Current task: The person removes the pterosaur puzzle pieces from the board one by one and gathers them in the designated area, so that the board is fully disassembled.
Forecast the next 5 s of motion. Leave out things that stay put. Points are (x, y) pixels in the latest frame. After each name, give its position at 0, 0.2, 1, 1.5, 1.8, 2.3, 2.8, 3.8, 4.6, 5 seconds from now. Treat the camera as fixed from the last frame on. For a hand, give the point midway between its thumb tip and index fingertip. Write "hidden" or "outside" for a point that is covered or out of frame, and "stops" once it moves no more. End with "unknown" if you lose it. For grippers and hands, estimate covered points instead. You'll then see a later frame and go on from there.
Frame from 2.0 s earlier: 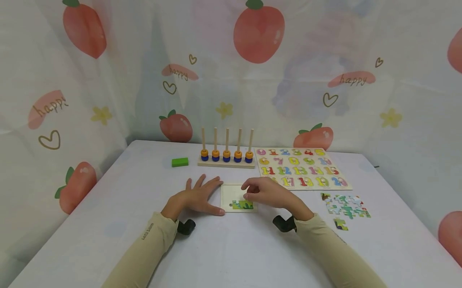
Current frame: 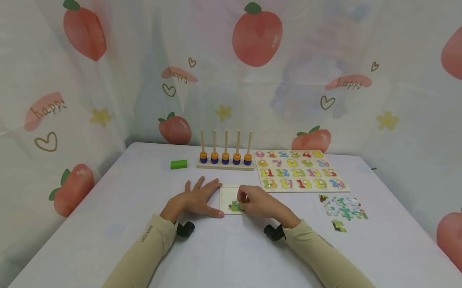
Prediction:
green jigsaw edge piece: (235, 206) (235, 207) (254, 196) (272, 198) (281, 199) (300, 204) (323, 210) (357, 225) stops
right hand: (247, 204) (247, 203) (265, 192) (281, 193) (291, 195) (308, 201) (332, 207) (365, 219) (364, 220) (354, 210)

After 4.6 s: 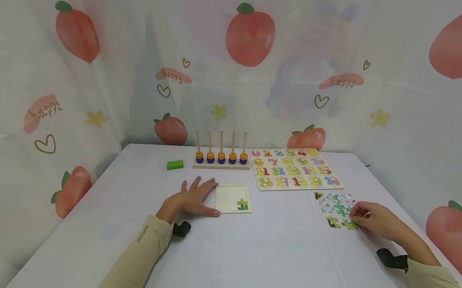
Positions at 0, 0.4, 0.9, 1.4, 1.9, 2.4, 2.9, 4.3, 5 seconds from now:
right hand: (358, 216) (348, 207) (321, 198) (300, 190) (282, 188) (267, 188) (252, 189) (249, 205) (251, 200)

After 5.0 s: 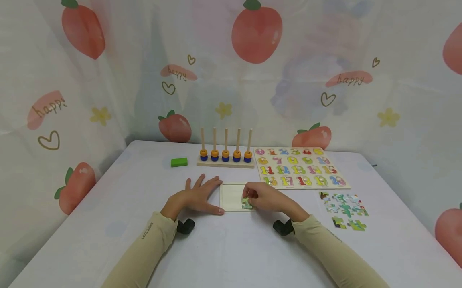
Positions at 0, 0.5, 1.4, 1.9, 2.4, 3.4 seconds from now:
green jigsaw corner piece: (247, 203) (253, 202) (284, 202) (303, 203) (325, 209) (372, 222)
right hand: (255, 199) (261, 195) (291, 197) (310, 199) (331, 204) (375, 213)

